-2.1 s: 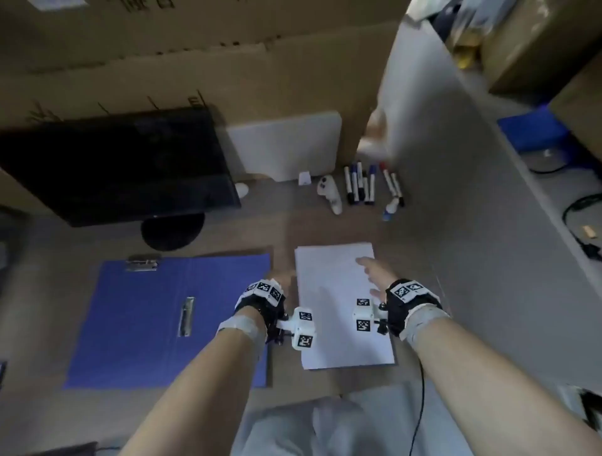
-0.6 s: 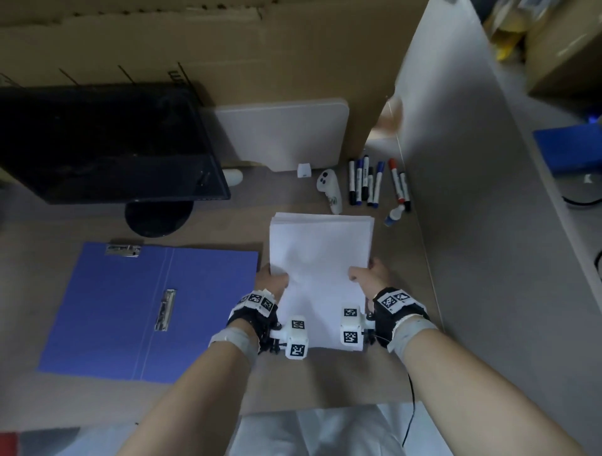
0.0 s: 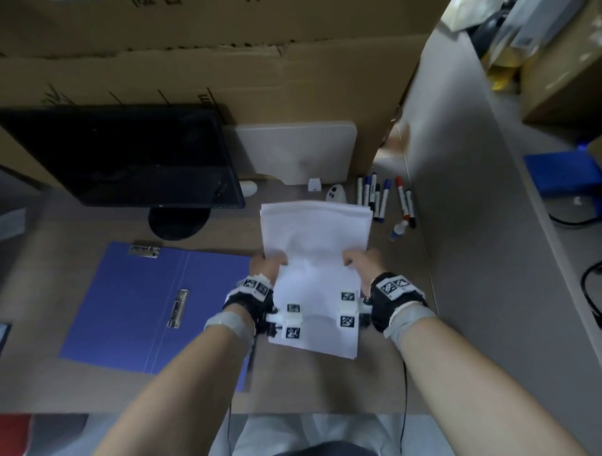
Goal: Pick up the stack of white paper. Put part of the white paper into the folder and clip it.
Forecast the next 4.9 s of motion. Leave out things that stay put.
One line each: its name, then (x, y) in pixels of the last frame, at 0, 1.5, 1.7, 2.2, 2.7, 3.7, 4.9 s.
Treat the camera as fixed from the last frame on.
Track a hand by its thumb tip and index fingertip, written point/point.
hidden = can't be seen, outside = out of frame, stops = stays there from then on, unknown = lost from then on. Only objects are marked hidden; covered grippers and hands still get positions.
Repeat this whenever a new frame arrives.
stack of white paper: (315, 275) (280, 270) (250, 299) (230, 315) (214, 296) (207, 292) (208, 288)
left hand: (283, 262)/(281, 258) (253, 261)/(244, 268) (220, 290)/(213, 290) (163, 324)/(141, 310) (155, 324)/(152, 331) (163, 304)/(142, 328) (179, 287)/(176, 274)
right hand: (346, 265)/(350, 259) (287, 262)/(297, 258) (255, 289)/(263, 285) (248, 303)/(270, 301) (236, 287)/(249, 286) (222, 281)/(244, 284) (214, 281)/(233, 279)

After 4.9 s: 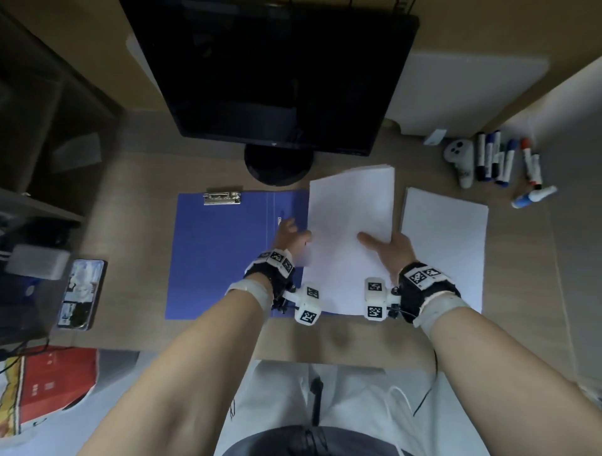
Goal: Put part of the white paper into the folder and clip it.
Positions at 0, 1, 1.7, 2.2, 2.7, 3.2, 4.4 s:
stack of white paper: (350, 241) (351, 205) (353, 206) (354, 205) (353, 207) (345, 208) (335, 260)
left hand: (312, 237)/(296, 223) (325, 218)/(307, 210) (301, 163)/(272, 176) (307, 164)/(276, 175) (331, 204)/(299, 194) (323, 218)/(313, 212) (287, 273)/(284, 268)
right hand: (358, 234)/(367, 233) (365, 216)/(373, 208) (413, 159)/(407, 163) (411, 155)/(403, 160) (388, 163)/(400, 173) (362, 219)/(378, 213) (347, 254)/(358, 255)

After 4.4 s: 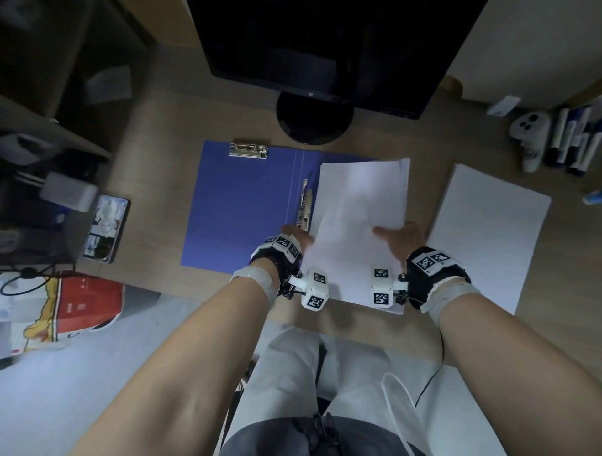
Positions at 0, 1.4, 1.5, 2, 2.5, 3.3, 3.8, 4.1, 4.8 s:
stack of white paper: (358, 232) (349, 221) (348, 221) (348, 217) (349, 215) (345, 216) stops
left hand: (305, 239)/(302, 233) (297, 232)/(289, 230) (288, 233)/(287, 227) (314, 226)/(293, 240) (303, 235)/(290, 234) (301, 236)/(291, 239) (306, 237)/(291, 228) (306, 237)/(292, 239) (286, 190)/(296, 177)
right hand: (373, 228)/(384, 231) (388, 213)/(382, 215) (386, 210)/(382, 214) (390, 210)/(380, 201) (382, 202)/(388, 193) (384, 215)/(389, 216) (376, 212)/(389, 199) (373, 219)/(396, 195) (328, 200)/(327, 178)

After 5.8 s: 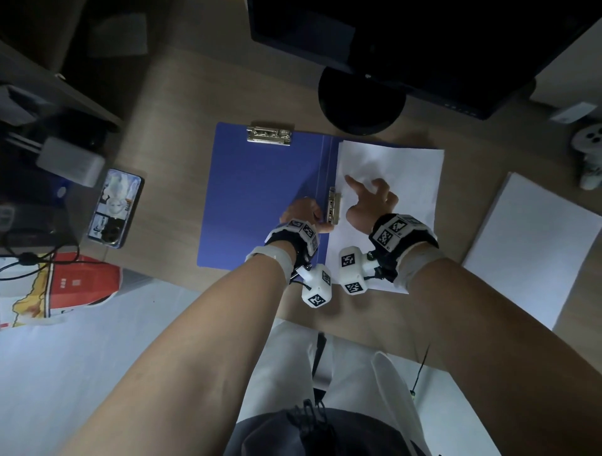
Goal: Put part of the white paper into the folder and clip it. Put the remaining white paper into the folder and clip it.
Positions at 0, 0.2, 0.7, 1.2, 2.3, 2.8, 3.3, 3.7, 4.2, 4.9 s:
stack of white paper: (532, 248) (532, 248) (532, 248) (519, 258) (500, 200) (296, 133) (270, 165) (275, 154) (270, 218) (266, 217)
left hand: (333, 229)/(322, 221) (333, 228)/(322, 220) (362, 205)/(357, 211) (504, 256)/(475, 251) (475, 248)/(467, 237) (254, 188)/(247, 180) (201, 181)/(207, 166) (210, 168)/(208, 158) (234, 195)/(228, 197) (234, 186)/(223, 195)
right hand: (361, 212)/(348, 177) (362, 212)/(349, 177) (390, 220)/(395, 196) (554, 291)/(553, 305) (540, 270)/(543, 264) (328, 186)/(333, 181) (282, 189)/(288, 182) (264, 172)/(282, 169) (275, 210)/(295, 214) (272, 155)/(289, 127)

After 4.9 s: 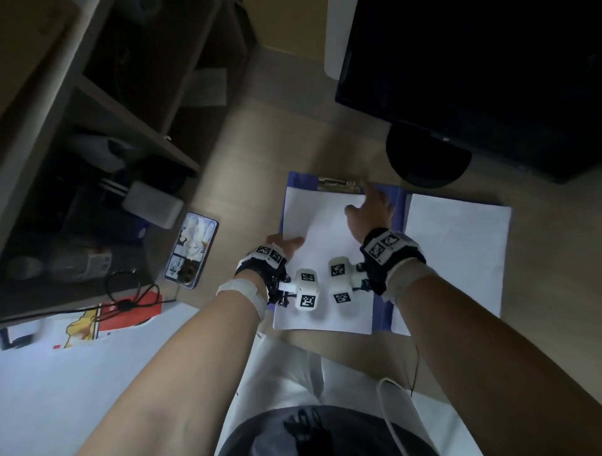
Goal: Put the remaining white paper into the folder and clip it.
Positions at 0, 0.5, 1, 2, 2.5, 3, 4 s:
stack of white paper: (326, 260) (326, 258) (325, 257) (328, 258) (325, 257) (327, 260) (334, 248)
left hand: (308, 235)/(290, 239) (298, 230)/(286, 245) (297, 231)/(286, 244) (297, 229)/(287, 234) (290, 226)/(292, 229) (296, 229)/(296, 235) (298, 211)/(289, 215)
right hand: (349, 209)/(364, 182) (327, 207)/(322, 178) (332, 206)/(324, 176) (368, 218)/(403, 213) (355, 224)/(375, 234) (351, 229)/(366, 233) (386, 224)/(386, 226)

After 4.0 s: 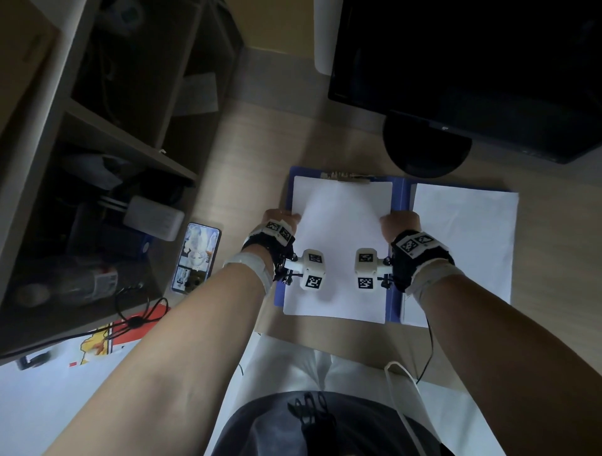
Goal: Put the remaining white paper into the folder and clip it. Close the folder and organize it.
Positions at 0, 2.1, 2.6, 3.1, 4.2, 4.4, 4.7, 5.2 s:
stack of white paper: (339, 247) (338, 241) (337, 241) (337, 241) (338, 240) (337, 238) (347, 243) (456, 265)
blue clip folder: (398, 247) (398, 247) (398, 247) (398, 247) (398, 247) (397, 246) (401, 251) (427, 254)
left hand: (300, 213)/(291, 217) (311, 221)/(314, 217) (310, 218)/(312, 214) (306, 215)/(307, 212) (300, 219)/(290, 234) (300, 211)/(294, 222) (316, 183)/(311, 206) (454, 187)/(455, 230)
right hand: (389, 218)/(389, 221) (377, 190)/(378, 172) (349, 201)/(341, 159) (343, 200)/(331, 163) (352, 229)/(364, 200) (351, 228)/(362, 200) (349, 212)/(359, 197) (465, 221)/(450, 209)

